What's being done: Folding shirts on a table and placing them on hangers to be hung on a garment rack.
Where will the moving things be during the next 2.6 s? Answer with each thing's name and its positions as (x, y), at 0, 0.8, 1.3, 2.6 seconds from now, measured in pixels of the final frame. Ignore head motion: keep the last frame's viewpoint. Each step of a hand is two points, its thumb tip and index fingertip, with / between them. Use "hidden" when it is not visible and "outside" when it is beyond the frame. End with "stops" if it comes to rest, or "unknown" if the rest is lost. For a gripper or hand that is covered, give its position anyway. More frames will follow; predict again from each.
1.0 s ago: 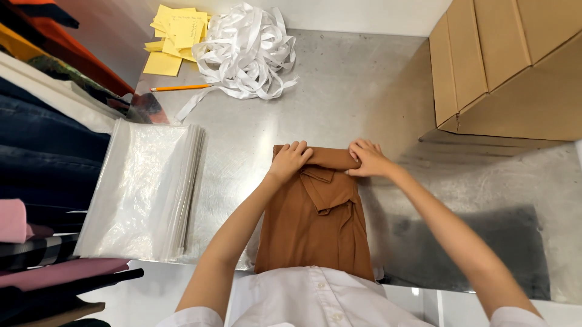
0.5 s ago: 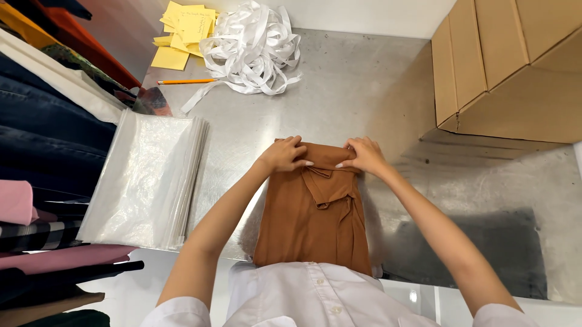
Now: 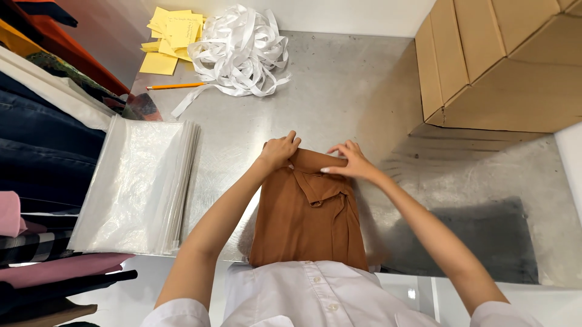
brown shirt: (307, 209) (319, 218) (317, 218) (316, 204)
left hand: (288, 169)/(293, 145) (305, 182)/(302, 160) (299, 189)/(304, 168) (303, 147)/(306, 139)
right hand: (325, 175)/(329, 155) (338, 184)/(334, 164) (324, 198)/(323, 171) (332, 168)/(329, 146)

